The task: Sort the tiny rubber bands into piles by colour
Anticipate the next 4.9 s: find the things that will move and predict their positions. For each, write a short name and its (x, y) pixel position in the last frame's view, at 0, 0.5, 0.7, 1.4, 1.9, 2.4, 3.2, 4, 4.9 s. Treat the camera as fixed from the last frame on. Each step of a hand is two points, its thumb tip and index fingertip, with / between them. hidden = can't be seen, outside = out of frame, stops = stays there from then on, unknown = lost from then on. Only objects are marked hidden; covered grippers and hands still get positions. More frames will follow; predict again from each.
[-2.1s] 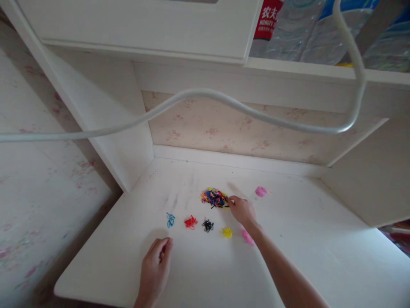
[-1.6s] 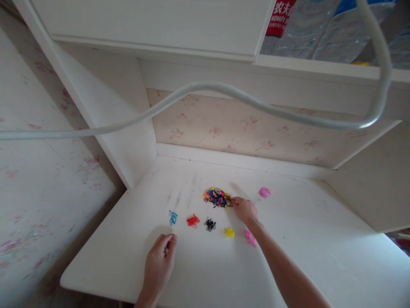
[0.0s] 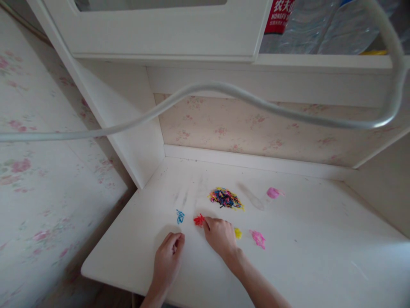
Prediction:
red rubber band: hidden hidden hidden hidden hidden (225, 197) (220, 198) (197, 217) (200, 211)
left hand: (184, 237)/(186, 237) (196, 240)/(198, 242) (223, 231)/(224, 233) (230, 199)/(232, 196) (230, 200)/(229, 198) (229, 198)/(228, 200) (223, 197)/(222, 198) (197, 223)/(197, 222) (188, 242)/(190, 240)
right hand: (207, 222)/(207, 228) (256, 252)/(250, 253) (284, 276)/(278, 272) (283, 274)/(276, 271) (283, 274)/(276, 271) (283, 274)/(276, 271) (282, 274)/(275, 271) (279, 274)/(274, 271) (265, 246)/(261, 246)

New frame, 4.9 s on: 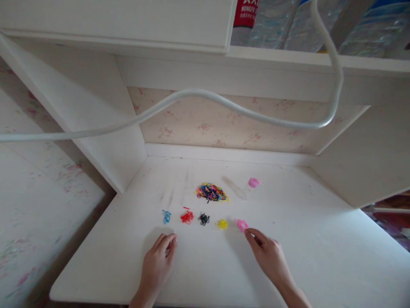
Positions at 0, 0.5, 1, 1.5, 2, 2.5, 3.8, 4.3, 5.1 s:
yellow rubber band: (228, 199) (226, 197) (226, 196) (228, 197) (227, 197) (224, 222) hidden hidden hidden
red rubber band: hidden hidden hidden hidden hidden hidden (228, 198) (230, 195) (187, 215)
right hand: (247, 233)/(244, 233) (229, 198)/(226, 195) (229, 195)/(227, 196) (232, 193)/(229, 195) (230, 195)/(228, 197) (228, 223)/(224, 223) (231, 197)/(229, 198) (233, 196)/(232, 198) (194, 218)/(192, 219)

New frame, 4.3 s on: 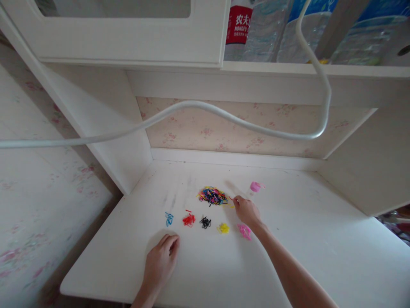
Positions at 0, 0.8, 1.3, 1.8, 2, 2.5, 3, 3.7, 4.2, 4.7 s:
red rubber band: (232, 199) (189, 217) hidden hidden hidden hidden hidden hidden hidden hidden
red rubber band: hidden hidden hidden hidden hidden (209, 202) (198, 217) (195, 221) (195, 219) hidden
left hand: (178, 241)/(180, 241) (175, 241)/(179, 242) (177, 241)/(180, 243) (200, 223)/(202, 226) (208, 210)/(207, 213) (209, 204)/(209, 206) (202, 221)/(201, 223) (200, 227)/(201, 224) stops
right hand: (235, 200)/(234, 202) (195, 221)/(194, 222) (213, 229)/(211, 232) unknown

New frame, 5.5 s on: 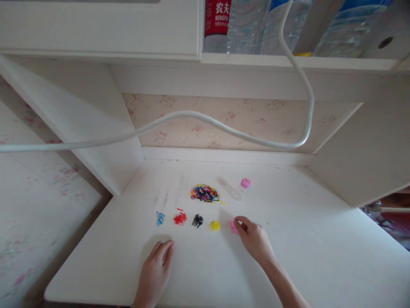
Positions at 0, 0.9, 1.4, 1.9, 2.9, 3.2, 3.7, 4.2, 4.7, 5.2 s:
yellow rubber band: (222, 204) (220, 212) (215, 224) hidden hidden hidden hidden hidden hidden hidden
red rubber band: hidden hidden hidden hidden (197, 193) (195, 194) (195, 195) (179, 215) (177, 221) hidden
left hand: (173, 248)/(176, 243) (173, 249)/(176, 245) (175, 248)/(179, 246) (190, 213)/(192, 214) (198, 195)/(199, 196) (193, 194)/(195, 194) (192, 194)/(193, 195) (178, 218)/(180, 215) (175, 225)/(176, 222) (160, 247)/(162, 245)
right hand: (237, 221)/(234, 223) (222, 213)/(222, 216) (220, 222)/(219, 227) (249, 248)/(245, 248) (246, 244)/(241, 244) (246, 245)/(241, 244) (246, 245)/(241, 244) (244, 245)/(241, 244) (245, 246)/(241, 244) (237, 233)/(234, 233)

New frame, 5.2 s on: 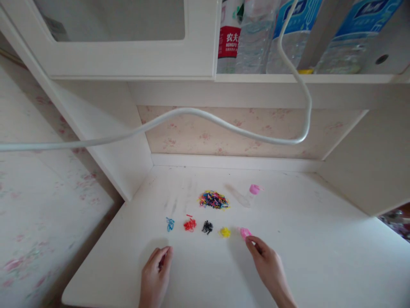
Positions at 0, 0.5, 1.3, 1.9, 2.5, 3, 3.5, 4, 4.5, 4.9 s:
red rubber band: hidden hidden (206, 204) (188, 218) (188, 223) hidden hidden hidden hidden hidden
pink rubber band: hidden hidden hidden hidden hidden hidden (202, 204) (201, 204) (238, 229) (245, 230)
left hand: (172, 252)/(174, 251) (171, 253)/(174, 255) (173, 251)/(177, 252) (173, 250)/(178, 251) (173, 250)/(177, 252) (187, 244)/(189, 246) (201, 209)/(201, 211) (201, 206)/(201, 208) (236, 229)/(234, 233) (242, 229)/(241, 234)
right hand: (248, 240)/(244, 240) (207, 211)/(208, 210) (208, 206)/(208, 210) (191, 216)/(190, 221) (190, 227)/(190, 236) (269, 265)/(268, 263) (263, 261)/(258, 261) stops

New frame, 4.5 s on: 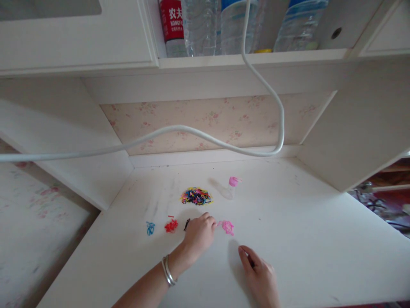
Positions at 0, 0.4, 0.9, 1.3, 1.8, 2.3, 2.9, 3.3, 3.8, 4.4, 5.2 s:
yellow rubber band: hidden hidden hidden (209, 201) (211, 204) (206, 225) hidden hidden hidden hidden hidden
yellow rubber band: hidden hidden hidden hidden hidden hidden hidden hidden (199, 203) (202, 228) (202, 230)
left hand: (215, 224)/(214, 228) (220, 224)/(220, 228) (166, 257)/(170, 253) (166, 252)/(170, 249) (167, 252)/(170, 252) (167, 255)/(172, 255) (191, 226)/(193, 228) (207, 207)/(205, 210) (203, 209)/(203, 212) (200, 232)/(202, 235) (198, 239)/(203, 235)
right hand: (241, 250)/(237, 251) (243, 251)/(237, 251) (222, 230)/(219, 232) (213, 205)/(212, 202) (213, 206)/(214, 209) (209, 223)/(209, 227) (232, 245)/(230, 247) (231, 241)/(227, 243) stops

